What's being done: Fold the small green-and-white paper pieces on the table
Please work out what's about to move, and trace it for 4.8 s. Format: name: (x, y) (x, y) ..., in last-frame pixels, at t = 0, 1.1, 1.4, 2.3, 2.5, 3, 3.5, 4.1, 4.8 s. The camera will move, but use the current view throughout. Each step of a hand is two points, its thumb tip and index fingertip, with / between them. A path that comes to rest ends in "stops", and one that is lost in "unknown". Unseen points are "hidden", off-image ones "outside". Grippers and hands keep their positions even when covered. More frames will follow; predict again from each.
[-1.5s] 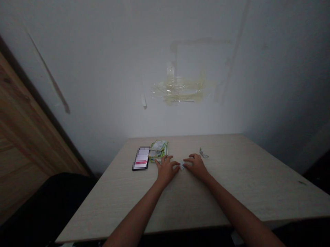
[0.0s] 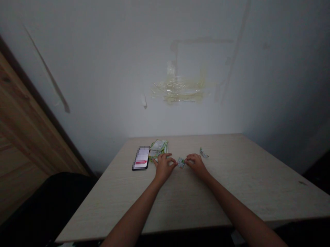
right hand: (185, 161)/(185, 160) (184, 166)/(183, 165) (183, 168)/(182, 167) (185, 167)/(182, 166) (184, 167)/(182, 166) (184, 166)/(183, 166) (183, 164)/(183, 166) (183, 164)/(185, 165) (182, 163)/(184, 163)

